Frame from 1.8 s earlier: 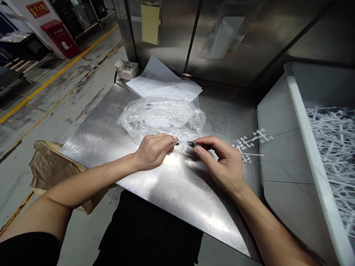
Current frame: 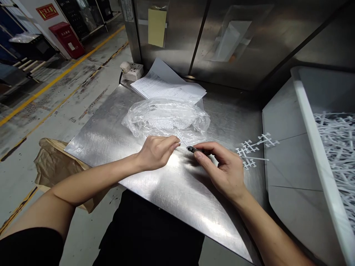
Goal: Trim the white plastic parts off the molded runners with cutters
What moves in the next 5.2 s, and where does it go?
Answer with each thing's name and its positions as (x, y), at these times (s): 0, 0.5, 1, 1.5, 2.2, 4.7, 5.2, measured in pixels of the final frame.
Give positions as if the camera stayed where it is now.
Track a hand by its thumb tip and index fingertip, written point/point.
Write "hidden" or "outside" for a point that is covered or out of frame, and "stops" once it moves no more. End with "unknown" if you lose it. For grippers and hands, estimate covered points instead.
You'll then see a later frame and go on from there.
small metal cutters: (192, 149) (192, 150) (189, 150) (190, 149) (195, 147) hidden (220, 132)
left hand: (177, 144)/(176, 148) (177, 144)/(173, 151) (176, 144)/(176, 148) (178, 144)/(177, 148) (179, 143)/(178, 146) (57, 185)/(57, 187) (180, 138)/(183, 136)

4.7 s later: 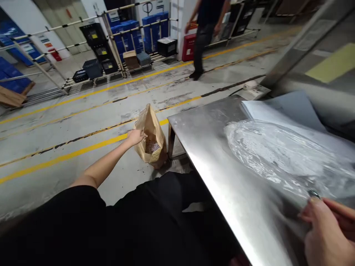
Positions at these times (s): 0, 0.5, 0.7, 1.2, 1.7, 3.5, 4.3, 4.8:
small metal cutters: hidden outside outside outside outside outside (340, 198) (342, 201)
left hand: (146, 132)/(144, 132) (290, 174)/(291, 175) (310, 178)/(303, 176) (307, 180)/(303, 181) (313, 184)/(309, 182) unknown

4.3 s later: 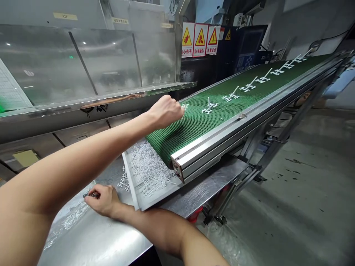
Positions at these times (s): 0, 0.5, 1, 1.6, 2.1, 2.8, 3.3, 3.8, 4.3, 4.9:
small metal cutters: (91, 194) (94, 193) (97, 185) (96, 186) (95, 186) (87, 199) (85, 204) (85, 204) (87, 205) (82, 208)
white plastic runner: (184, 108) (94, 166) (85, 205) (78, 208) (77, 209) (74, 212) (77, 212) stops
left hand: (173, 109)/(171, 115) (90, 172)/(93, 170) (81, 210)/(86, 206) (75, 214)/(80, 210) (82, 210)/(83, 212) (80, 212)/(82, 216) (81, 213)/(82, 221) (81, 214)/(82, 222) (84, 213)/(85, 220) (82, 214)/(85, 221)
right hand: (84, 199)/(87, 196) (86, 198)/(89, 193) (91, 187)/(98, 186) (91, 190)/(97, 185) (92, 187)/(97, 186) (89, 202)/(89, 200) (85, 205)/(86, 205) (86, 205)/(87, 206) (87, 204)/(89, 207) (83, 208)/(84, 209)

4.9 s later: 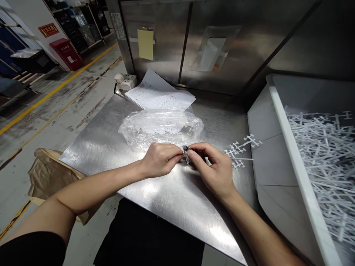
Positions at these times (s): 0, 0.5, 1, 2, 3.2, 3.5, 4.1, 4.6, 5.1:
white plastic runner: (185, 154) (185, 155) (185, 155) (181, 144) (180, 144) (179, 145) (181, 145) (186, 152) (187, 154)
left hand: (183, 154)/(180, 160) (183, 155)/(180, 161) (184, 156)/(180, 159) (179, 143)/(176, 151) (176, 143)/(174, 147) (176, 143)/(174, 148) (177, 145)/(175, 149) (184, 153)/(179, 159) (184, 155)/(179, 160)
right hand: (189, 151)/(187, 151) (188, 151)/(186, 151) (189, 147)/(189, 153) (190, 148)/(188, 147) (189, 151)/(187, 150) (189, 150)/(187, 150) (193, 145)/(191, 150) (194, 145)/(192, 145) (193, 147)/(190, 147)

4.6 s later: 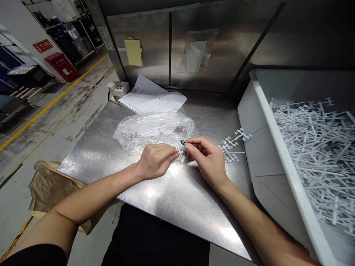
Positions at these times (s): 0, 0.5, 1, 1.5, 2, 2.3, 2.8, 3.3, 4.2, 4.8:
small metal cutters: (184, 143) (182, 144) (181, 145) (180, 147) (180, 148) (179, 149) (179, 148) (185, 141) (183, 145) (183, 145)
white plastic runner: (180, 151) (181, 153) (181, 153) (180, 154) (180, 154) (180, 155) (181, 155) (173, 144) stops
left hand: (177, 153)/(174, 158) (178, 154)/(174, 160) (178, 156)/(176, 160) (178, 156)/(173, 163) (177, 154)/(173, 162) (177, 155)/(173, 162) (180, 157)/(175, 161) (170, 145)/(173, 149) (171, 143)/(170, 152) (171, 144)/(170, 149)
right hand: (186, 144)/(185, 145) (185, 146)/(183, 146) (184, 146)/(182, 146) (183, 146)/(182, 149) (182, 150)/(181, 150) (182, 150)/(180, 150) (181, 148)/(181, 152) (188, 143)/(186, 143) (186, 145)/(183, 145) (185, 145)/(184, 147)

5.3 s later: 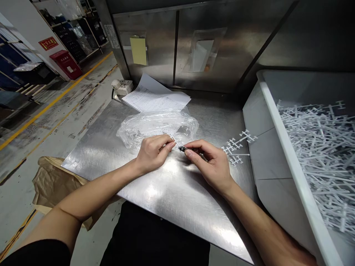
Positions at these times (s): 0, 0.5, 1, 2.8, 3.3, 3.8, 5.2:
small metal cutters: (183, 149) (182, 148) (186, 145) (196, 144) (198, 128) hidden hidden
left hand: (175, 143)/(173, 148) (174, 144)/(174, 148) (174, 145)/(174, 149) (24, 212)/(35, 201) unknown
right hand: (185, 150)/(183, 150) (185, 148)/(183, 150) (188, 144)/(187, 149) (192, 144)/(196, 148) (195, 130)/(200, 122) (186, 127)/(191, 118) (202, 136)/(199, 137)

